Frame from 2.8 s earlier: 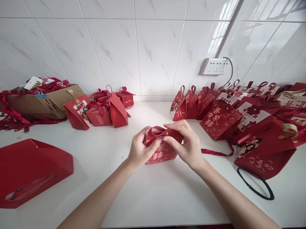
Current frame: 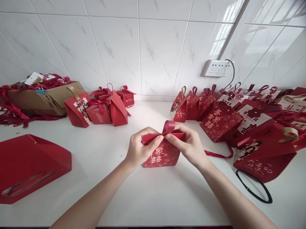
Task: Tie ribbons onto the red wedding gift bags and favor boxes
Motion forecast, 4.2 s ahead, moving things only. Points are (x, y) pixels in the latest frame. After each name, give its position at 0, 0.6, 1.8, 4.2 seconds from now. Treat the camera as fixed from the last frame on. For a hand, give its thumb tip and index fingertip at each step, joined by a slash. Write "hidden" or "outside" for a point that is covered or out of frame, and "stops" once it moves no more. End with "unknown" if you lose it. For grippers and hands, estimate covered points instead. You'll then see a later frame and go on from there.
red floral gift bag with gold characters: (162, 151) (168, 186) (168, 157) (175, 146)
left hand: (162, 135)/(161, 141) (170, 145)/(170, 148) (162, 136)/(159, 143) (171, 140)/(169, 142)
right hand: (166, 135)/(166, 134) (183, 143)/(180, 141) (169, 135)/(169, 138) (193, 113)/(175, 122)

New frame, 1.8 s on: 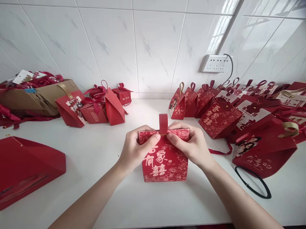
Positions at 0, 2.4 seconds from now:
red floral gift bag with gold characters: (165, 156) (172, 145)
left hand: (159, 134)/(156, 142) (168, 139)/(167, 140)
right hand: (166, 134)/(166, 137) (190, 110)/(173, 120)

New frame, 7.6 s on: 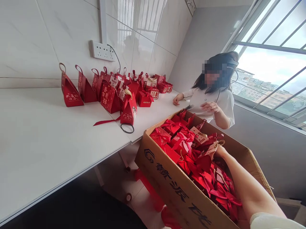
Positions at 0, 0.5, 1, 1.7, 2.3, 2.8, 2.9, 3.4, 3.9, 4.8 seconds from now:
plain red gift bag with oval window: hidden hidden hidden hidden hidden hidden hidden hidden outside (59, 138)

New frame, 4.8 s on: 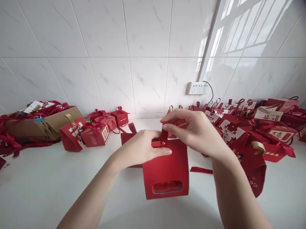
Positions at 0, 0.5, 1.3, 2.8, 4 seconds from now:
plain red gift bag with oval window: (165, 168) (164, 186) (154, 149) (154, 183) (159, 184)
left hand: (169, 149)/(167, 148) (164, 142)/(153, 155) (142, 132)/(150, 135) (152, 148)/(152, 144) (155, 148)/(162, 150)
right hand: (166, 125)/(161, 126) (158, 124)/(162, 123) (147, 145)/(144, 123) (161, 138)/(162, 151) (168, 147)/(161, 150)

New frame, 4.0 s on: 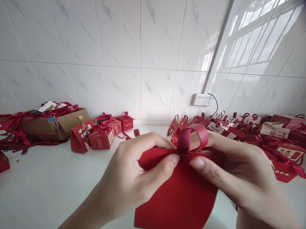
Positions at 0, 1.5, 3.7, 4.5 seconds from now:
left hand: (174, 154)/(180, 157) (174, 152)/(175, 157) outside (182, 162)/(179, 151)
right hand: (187, 154)/(180, 157) (183, 136)/(184, 148) unknown

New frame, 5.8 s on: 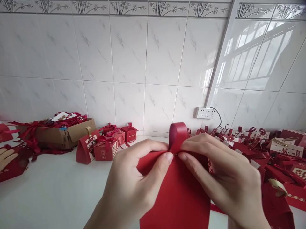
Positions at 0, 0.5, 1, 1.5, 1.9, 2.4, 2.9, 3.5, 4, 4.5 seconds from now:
plain red gift bag with oval window: (176, 194) (183, 200) (185, 202) (179, 197) (178, 195) (185, 200) (181, 210) (176, 217) (176, 205) (170, 190)
left hand: (166, 151)/(171, 157) (171, 158)/(177, 171) (174, 157)/(180, 171) (171, 153)/(174, 159) (167, 152)/(166, 164) (177, 153)/(175, 158) (179, 156)/(179, 162) (179, 156)/(171, 174) (185, 176)/(192, 154) (170, 144)/(163, 145)
right hand: (183, 154)/(177, 154) (186, 159)/(184, 165) (188, 159)/(188, 169) (179, 154)/(179, 161) (178, 152)/(179, 160) (181, 159)/(181, 168) (181, 175)/(181, 183) (186, 192)/(190, 202) (175, 168)/(180, 172) (182, 135)/(165, 146)

